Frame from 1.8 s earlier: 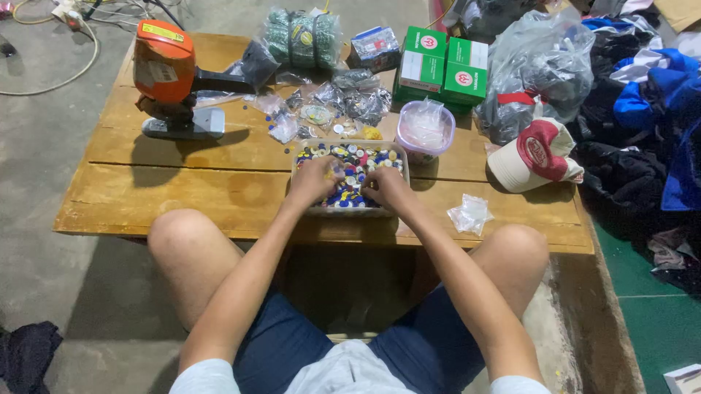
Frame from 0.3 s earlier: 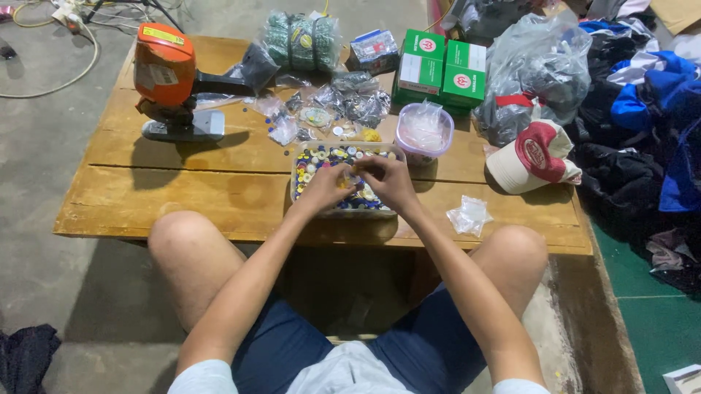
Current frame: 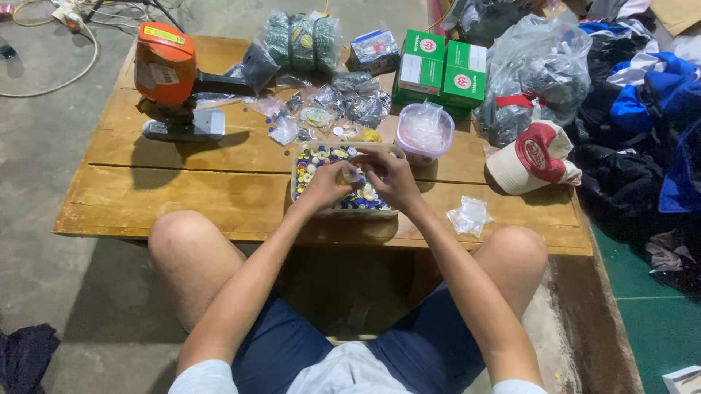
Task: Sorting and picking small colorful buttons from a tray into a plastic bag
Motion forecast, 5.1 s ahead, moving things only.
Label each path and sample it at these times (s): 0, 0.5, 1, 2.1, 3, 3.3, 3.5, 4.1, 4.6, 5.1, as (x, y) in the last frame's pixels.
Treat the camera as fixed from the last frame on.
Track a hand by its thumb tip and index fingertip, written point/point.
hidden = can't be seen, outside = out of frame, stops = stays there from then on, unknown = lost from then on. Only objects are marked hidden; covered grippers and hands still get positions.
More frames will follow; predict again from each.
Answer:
small clear bag of yellow buttons: (347, 176) (344, 178) (347, 178) (366, 158) (367, 133) stops
small clear plastic bag: hidden hidden hidden hidden (422, 122) (417, 129) (414, 130) (357, 165) (354, 159) (359, 176)
left hand: (356, 191)/(356, 173) (358, 192)/(360, 176) (361, 187)/(361, 177) (362, 164)/(353, 148) (355, 198)/(347, 170) (354, 190)/(347, 170) (356, 186)/(349, 171) (352, 161)/(346, 144) (345, 150)/(336, 139) (329, 131)/(346, 138)
right hand: (363, 167)/(353, 146) (361, 173)/(357, 171) (360, 173)/(359, 168) (376, 151)/(376, 145) (395, 146)/(413, 131) (415, 141)/(420, 139) (411, 139)/(417, 138) (370, 165)/(374, 159) (373, 158)/(377, 156) (373, 160)/(373, 155)

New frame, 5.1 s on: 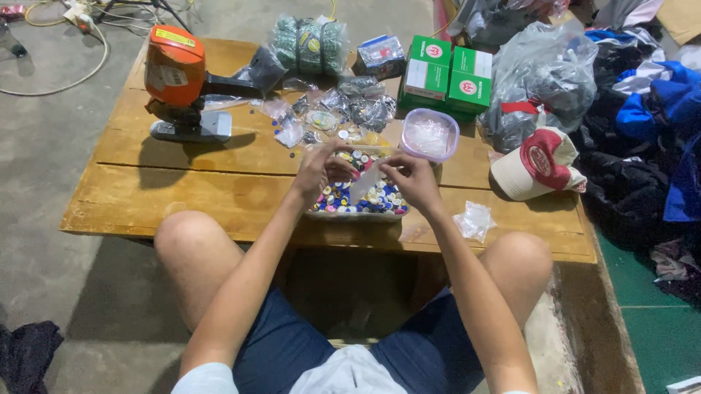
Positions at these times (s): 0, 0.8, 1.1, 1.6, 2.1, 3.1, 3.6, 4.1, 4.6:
small clear plastic bag: (365, 183) (369, 198) (367, 197) (352, 193) (356, 189) (349, 174) (345, 192) (339, 181) (349, 188)
left hand: (336, 138)/(352, 145) (365, 181)/(365, 174) (365, 179)/(370, 175) (367, 172)/(376, 186) (365, 178)/(369, 185) (355, 183)/(356, 162) (349, 208)/(347, 190) (350, 194)/(347, 176) (350, 201)/(357, 183)
right hand: (379, 167)/(379, 162) (367, 179)/(365, 173) (374, 175)/(374, 176) (361, 185)/(364, 180) (366, 190)/(364, 181) (365, 178)/(363, 158) (364, 205)/(360, 201) (366, 196)/(360, 188) (362, 200)/(359, 196)

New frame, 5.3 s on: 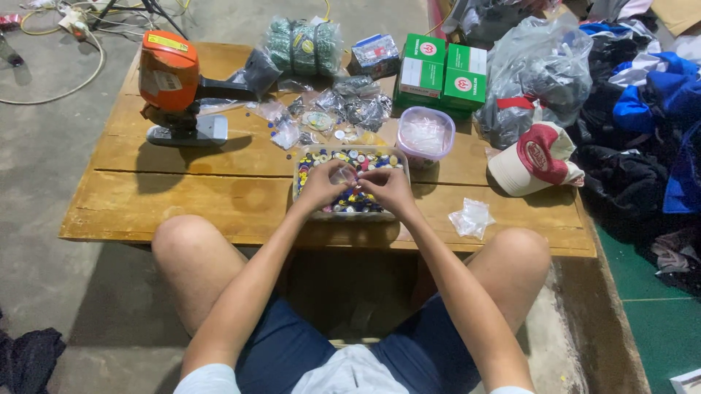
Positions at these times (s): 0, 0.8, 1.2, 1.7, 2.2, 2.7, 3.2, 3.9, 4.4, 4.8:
small clear plastic bag: (343, 177) (348, 182) (336, 174) (340, 188) (337, 180) (332, 171) (331, 169) (333, 169) (340, 177) (345, 177)
small blue button: hidden hidden hidden hidden (352, 182) (356, 169) (356, 167) (358, 167) (352, 172) hidden
left hand: (356, 185)/(357, 169) (361, 195)/(362, 175) (346, 186)/(342, 172) (339, 200)/(345, 182) (353, 193)/(349, 179) (354, 176)/(353, 168) (354, 174)/(353, 165) (355, 174)/(355, 164) (358, 189)/(360, 170) (359, 189)/(354, 174)
right hand: (357, 183)/(357, 175) (363, 179)/(354, 166) (359, 187)/(354, 179) (352, 200)/(348, 191) (352, 189)/(349, 180) (354, 174)/(356, 165) (356, 171)/(358, 160) (358, 169)/(358, 158) (357, 172)/(356, 161) (358, 172)/(351, 173)

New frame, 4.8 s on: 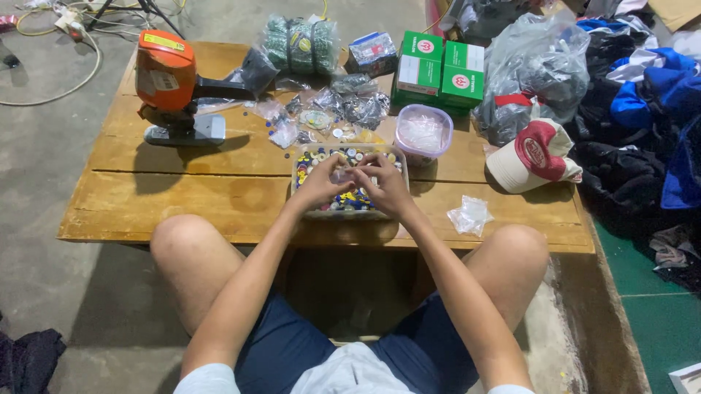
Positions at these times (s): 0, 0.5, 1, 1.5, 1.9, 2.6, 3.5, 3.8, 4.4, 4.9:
left hand: (357, 188)/(353, 172) (357, 179)/(352, 162) (357, 188)/(346, 174) (356, 196)/(349, 181) (359, 188)/(349, 177) (357, 181)/(349, 168) (355, 173)/(352, 168) (352, 172)/(351, 165) (355, 179)/(354, 171) (348, 179)/(346, 172)
right hand: (356, 170)/(349, 171) (366, 163)/(367, 159) (368, 200)/(366, 198) (354, 202)/(358, 192) (353, 192)/(355, 184) (356, 178)/(349, 172) (356, 176)/(355, 169) (357, 180)/(356, 171) (358, 183)/(352, 172) (358, 183)/(355, 167)

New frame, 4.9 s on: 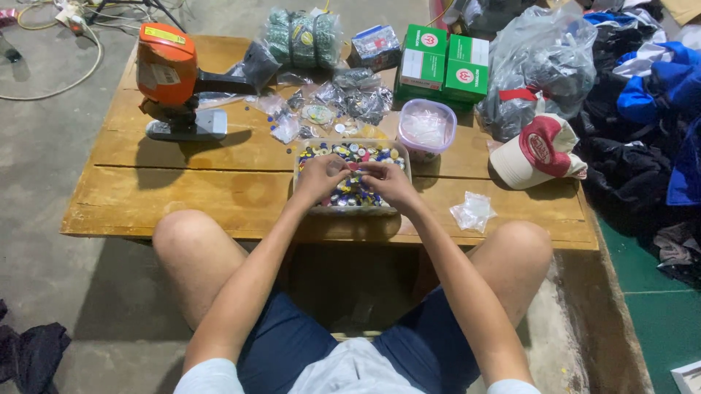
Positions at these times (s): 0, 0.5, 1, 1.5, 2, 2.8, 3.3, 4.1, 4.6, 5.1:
small clear plastic bag: (335, 169) (340, 173) (340, 170) (349, 178) (354, 174) (350, 172) (337, 161) (342, 172) (342, 174) (335, 169)
left hand: (350, 174)/(349, 167) (356, 180)/(358, 169) (353, 177)/(354, 168) (364, 193)/(361, 168) (366, 168)/(360, 156) (367, 189)/(360, 150) (356, 157)/(356, 150) (359, 174)/(362, 166) (356, 179)/(357, 170) (350, 174)/(353, 164)
right hand: (360, 179)/(357, 162) (363, 176)/(355, 161) (363, 169)/(361, 157) (360, 163)/(362, 152) (361, 163)/(360, 153) (364, 159)/(364, 149) (378, 165)/(370, 151) (365, 175)/(359, 156) (368, 169)/(361, 153) (379, 184)/(372, 168)

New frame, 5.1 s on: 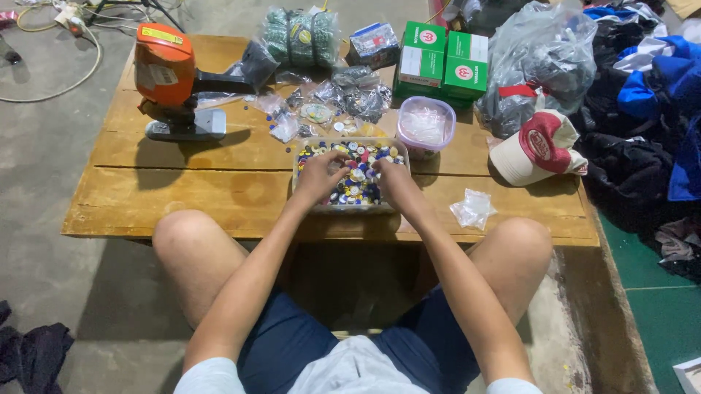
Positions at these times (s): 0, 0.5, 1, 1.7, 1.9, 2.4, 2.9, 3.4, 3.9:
small clear plastic bag: (334, 167) (341, 179) (340, 181) (343, 181) (345, 182) (333, 170) stops
left hand: (349, 172)/(352, 162) (347, 183)/(353, 178) (350, 190)/(352, 181) (353, 188)/(356, 182) (354, 188)/(356, 183) (352, 174)/(352, 170) (355, 177)/(355, 170) (355, 176)/(355, 169) (345, 174)/(346, 169)
right hand: (379, 182)/(372, 166) (378, 185)/(372, 183) (379, 181)/(369, 179) (373, 191)/(368, 183) (371, 195)/(366, 187) (362, 183)/(361, 170) (359, 175)/(361, 165) (361, 172)/(361, 162) (373, 181)/(368, 175)

